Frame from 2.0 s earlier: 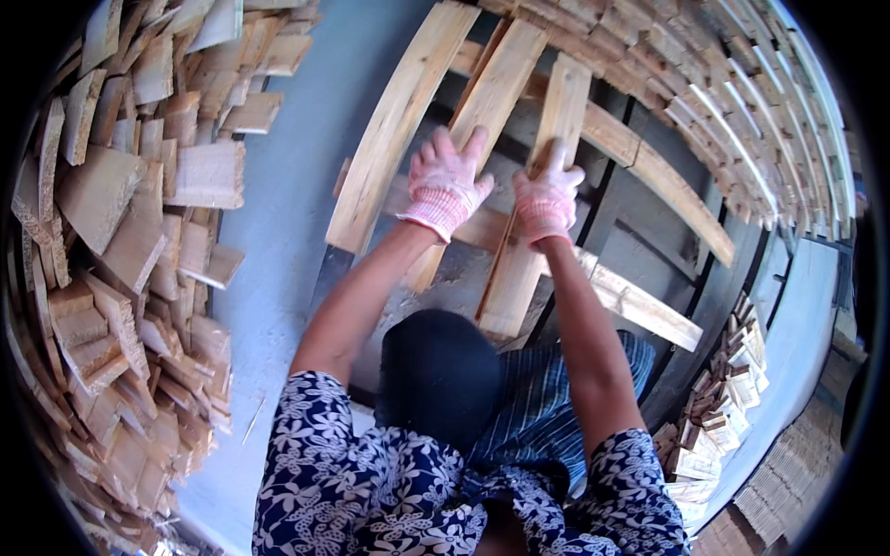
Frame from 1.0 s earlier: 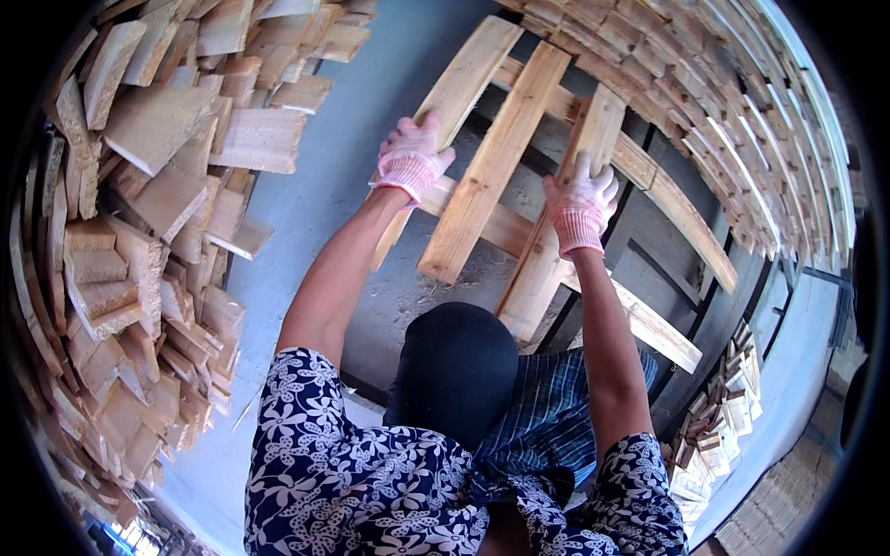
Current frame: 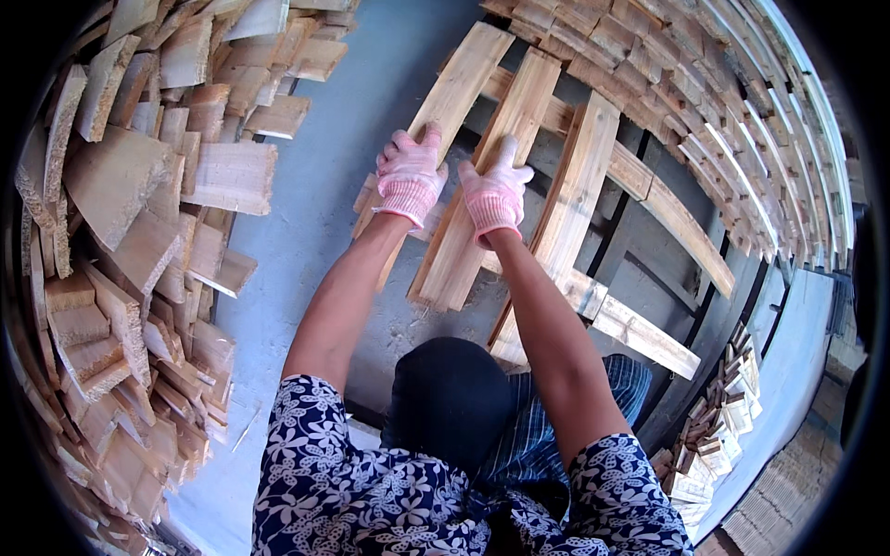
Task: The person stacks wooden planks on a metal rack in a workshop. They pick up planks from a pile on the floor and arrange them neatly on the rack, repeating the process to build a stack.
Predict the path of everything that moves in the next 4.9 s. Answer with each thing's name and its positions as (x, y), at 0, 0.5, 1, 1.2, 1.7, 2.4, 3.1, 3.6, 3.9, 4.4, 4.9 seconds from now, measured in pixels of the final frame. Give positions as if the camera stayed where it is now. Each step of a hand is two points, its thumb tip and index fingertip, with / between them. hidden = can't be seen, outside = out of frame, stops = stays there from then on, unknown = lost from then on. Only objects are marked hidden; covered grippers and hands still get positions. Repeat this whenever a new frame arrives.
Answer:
pale wooden plank: (426, 149) (429, 149) (431, 148) (452, 176) (445, 147) (432, 132) (439, 125) (428, 130) (419, 151) (438, 117) (438, 117)
pale wooden plank: (434, 139) (429, 129) (465, 166) (498, 174) hidden hidden hidden hidden hidden hidden hidden
light wooden plank: (494, 178) (505, 185) (495, 177) (512, 181) (507, 184) (504, 184) (466, 135) stops
knotty wooden plank: (566, 215) (566, 215) (566, 215) (566, 215) (566, 215) (566, 215) (566, 228) (505, 196) (521, 211) (532, 214) (537, 198)
left hand: (445, 171)/(431, 130) (440, 157)/(423, 119) (470, 175)/(449, 139) (484, 174)/(459, 137) (456, 190)/(438, 140) (431, 107)/(405, 106) (436, 104)/(409, 114) (439, 101)/(410, 110) (439, 102)/(410, 108) (460, 155)/(438, 120) (447, 303)/(474, 288)
right hand: (467, 171)/(512, 146) (476, 169)/(527, 143) (491, 149)/(512, 126) (504, 156)/(535, 131) (479, 182)/(531, 156) (480, 160)/(521, 144) (539, 223)/(591, 198) (484, 173)/(542, 147) (503, 181)/(553, 154) (536, 170)/(556, 155) (525, 177)/(549, 154)

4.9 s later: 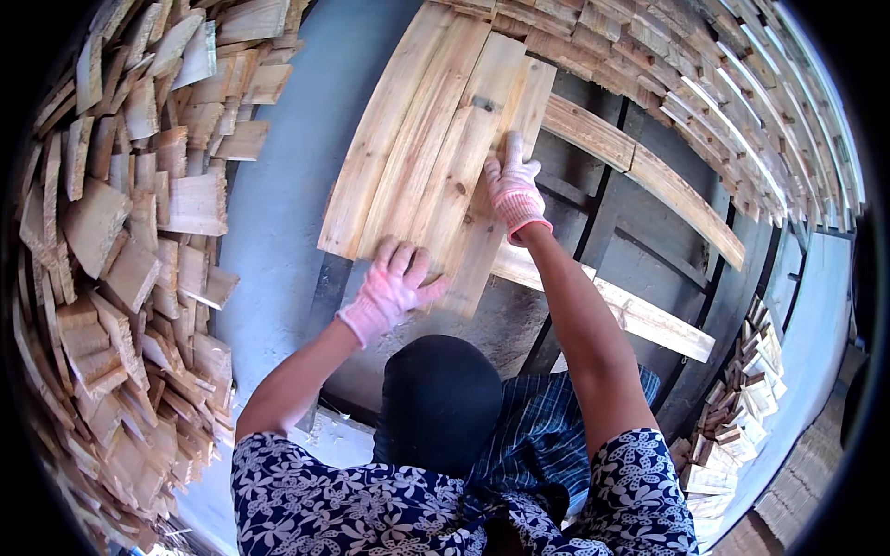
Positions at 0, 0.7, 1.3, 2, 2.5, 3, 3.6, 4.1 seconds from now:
smooth pale wooden plank: hidden hidden hidden (725, 506) (709, 483) (714, 472) (629, 228) (573, 192)
wide knotty wooden plank: hidden hidden (670, 511) (693, 515) (678, 502) (700, 485) (645, 262) (618, 252)
left hand: (421, 299)/(444, 281) (393, 262)/(411, 243) (685, 402)/(703, 373) (695, 484)/(698, 481) (673, 504)/(667, 467) (696, 500)/(701, 455) (602, 285)/(586, 204) (539, 272)/(532, 214)
right hand: (488, 161)/(513, 135) (636, 288)/(647, 256) (654, 510)/(645, 522) (683, 510)/(679, 498) (658, 508)/(657, 488) (709, 493)/(706, 462) (648, 254)/(645, 235) (585, 232)/(634, 220)

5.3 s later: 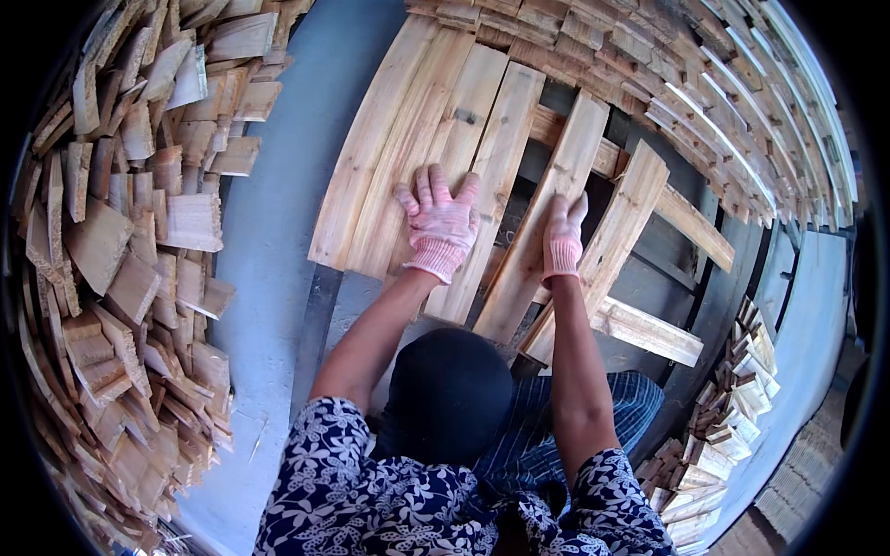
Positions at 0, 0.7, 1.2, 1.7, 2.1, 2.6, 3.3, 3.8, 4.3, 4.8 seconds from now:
tan wooden plank: (547, 211) (515, 206) (510, 201) (517, 198) stops
wide knotty wooden plank: (608, 247) (608, 247) (608, 247) (597, 248) (557, 229) (547, 221) (559, 219) stops
narrow pale wooden plank: hidden hidden hidden hidden (494, 198) (462, 180) (419, 152) (439, 152) (427, 157) (436, 153)
light wooden plank: hidden hidden hidden hidden hidden hidden hidden hidden (760, 383) (576, 200)
left hand: (459, 212)/(456, 177) (474, 222)/(448, 177) (480, 225)/(457, 179) (515, 288)/(513, 230) (475, 255)/(472, 204) (463, 239)/(437, 187) (413, 206)/(390, 167) (416, 197)/(401, 161) (432, 209)/(406, 172) (439, 213)/(413, 175)
right hand: (546, 195)/(574, 192) (514, 206)/(543, 194) (504, 193)/(537, 188) (582, 225)/(626, 216) (543, 196)/(582, 184) (526, 201)/(570, 183) (666, 287)/(683, 272) (726, 416)/(724, 412) (694, 421)/(715, 406) (493, 317)/(537, 282)

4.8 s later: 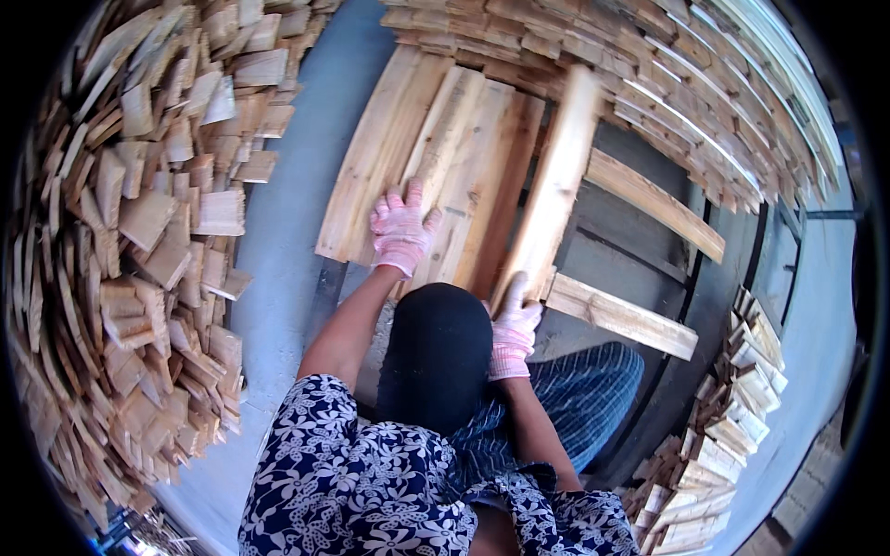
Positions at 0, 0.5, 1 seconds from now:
wide knotty wooden plank: (528, 208) (528, 208) (543, 220)
light wooden plank: (552, 195) (499, 192) (499, 192)
right hand: (484, 306)/(525, 274) (492, 271)/(508, 249) (538, 206)/(569, 178)

